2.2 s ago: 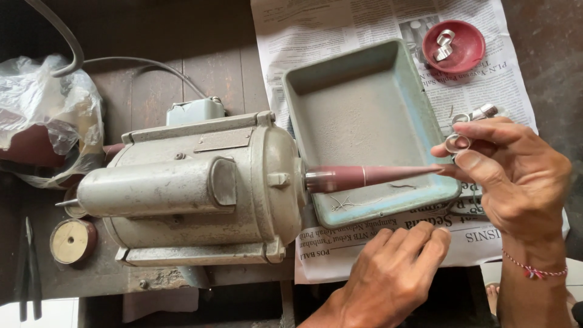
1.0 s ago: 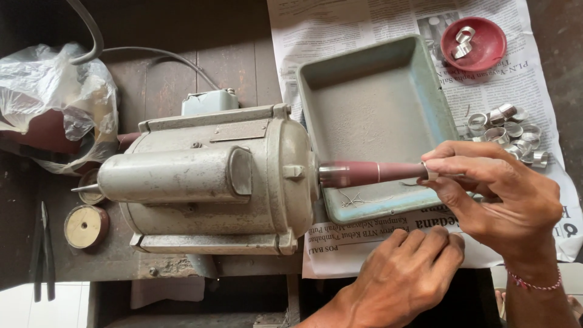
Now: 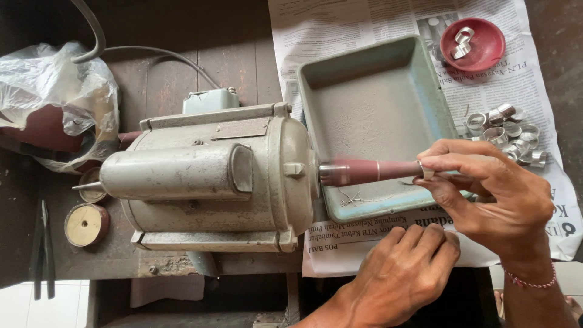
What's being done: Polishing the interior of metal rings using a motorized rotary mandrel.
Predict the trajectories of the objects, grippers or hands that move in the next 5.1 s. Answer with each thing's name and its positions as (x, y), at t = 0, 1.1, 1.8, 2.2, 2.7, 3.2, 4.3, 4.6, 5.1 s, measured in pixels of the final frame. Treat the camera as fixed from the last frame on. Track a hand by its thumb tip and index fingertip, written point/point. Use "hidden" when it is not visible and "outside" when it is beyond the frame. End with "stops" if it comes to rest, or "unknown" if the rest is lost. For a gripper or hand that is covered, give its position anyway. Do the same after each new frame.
silver ring: (426, 169) (427, 170) (418, 170) (417, 168) (427, 168) (419, 169) (418, 170) (417, 169) (411, 168)
left hand: (443, 244)/(446, 240) (440, 244)/(443, 242) (440, 245)/(440, 250) (440, 247)/(440, 250) (439, 244)/(440, 244) (439, 246)/(441, 248) (442, 249)/(443, 252) stops
right hand: (426, 173)/(434, 160) (422, 185)/(433, 158) (415, 171)/(424, 160) (411, 175)/(427, 163) (425, 174)/(438, 159) (414, 171)/(429, 154) (413, 180)/(422, 156) (413, 182)/(424, 155) (408, 181)/(414, 155)

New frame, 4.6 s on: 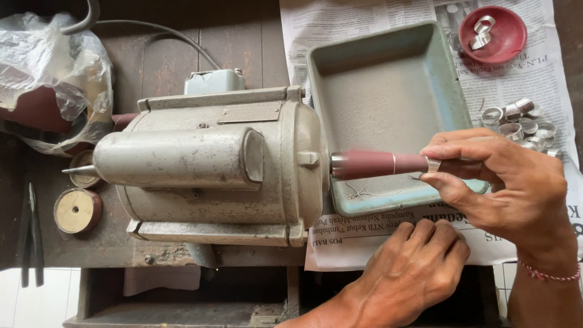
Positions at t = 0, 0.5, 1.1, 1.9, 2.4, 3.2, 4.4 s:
right hand: (427, 178)/(441, 150) (422, 176)/(431, 149) (422, 173)/(422, 151) (421, 173)/(426, 151) (420, 172)/(424, 149) (428, 168)/(422, 156) (419, 173)/(428, 153)

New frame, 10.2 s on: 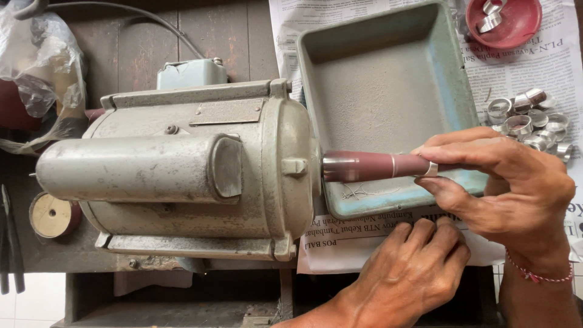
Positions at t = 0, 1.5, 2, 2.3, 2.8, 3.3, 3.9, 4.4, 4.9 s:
silver ring: (431, 168) (442, 165) (504, 186) (453, 222) (442, 221) (436, 212) (492, 164) (465, 166) (458, 164)
green rectangular plastic tray: (394, 108) (390, 142) stops
left hand: (451, 247)/(450, 257) (456, 232)/(427, 229) (453, 244)/(452, 217) (446, 251)/(442, 222) (426, 231)/(425, 213) (421, 223)/(423, 207) (449, 234)/(453, 224) (446, 238)/(450, 229) (448, 238)/(451, 229)
right hand: (423, 174)/(438, 153) (432, 172)/(446, 149) (500, 195)/(508, 183) (465, 236)/(468, 219) (452, 228)/(461, 212) (445, 224)/(457, 207) (479, 173)/(513, 152) (455, 178)/(469, 160) (446, 175)/(466, 157)

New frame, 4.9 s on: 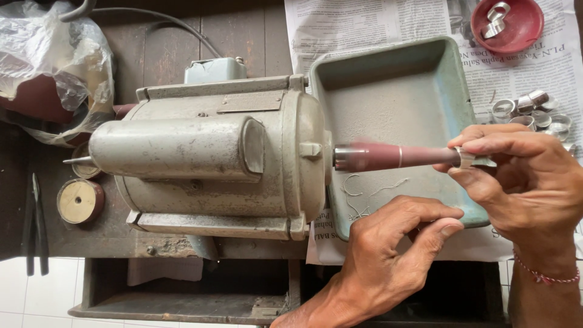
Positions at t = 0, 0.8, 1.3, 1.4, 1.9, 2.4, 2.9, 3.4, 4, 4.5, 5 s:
silver ring: (465, 158) (462, 158) (461, 155) (460, 154) (471, 155) (468, 157) (508, 149) (482, 159) (473, 158) (458, 156) (458, 159)
right hand: (453, 169)/(473, 151) (452, 167)/(462, 148) (449, 164)/(477, 146) (448, 164)/(476, 146) (461, 168)/(471, 143) (454, 166)/(479, 149) (502, 160)/(516, 133) (475, 174)/(495, 149) (458, 170)/(495, 149) (440, 169)/(472, 156) (442, 169)/(475, 154)

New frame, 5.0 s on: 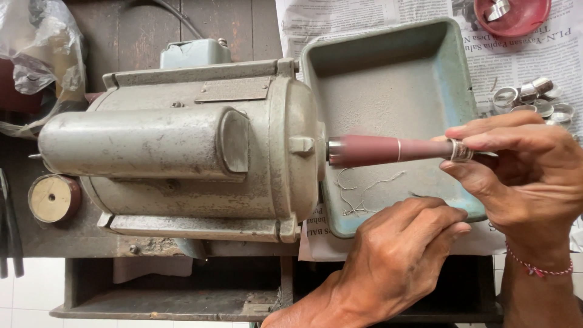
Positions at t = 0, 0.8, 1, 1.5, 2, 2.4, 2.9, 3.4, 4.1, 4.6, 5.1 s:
left hand: (463, 224)/(457, 220) (461, 224)/(458, 220) (458, 224)/(454, 220) (459, 223)/(454, 221) (461, 225)/(452, 224) (460, 224)/(452, 227) (463, 227)/(451, 227) (466, 229)/(451, 228) (457, 226)/(447, 233) (448, 226)/(446, 233) (441, 229)/(445, 230)
right hand: (443, 162)/(479, 146) (456, 158)/(465, 132) (463, 164)/(484, 140) (470, 164)/(484, 147) (446, 157)/(471, 141) (446, 162)/(463, 136) (449, 165)/(463, 132) (448, 162)/(459, 131) (441, 159)/(452, 138) (438, 161)/(450, 131) (437, 159)/(444, 130)

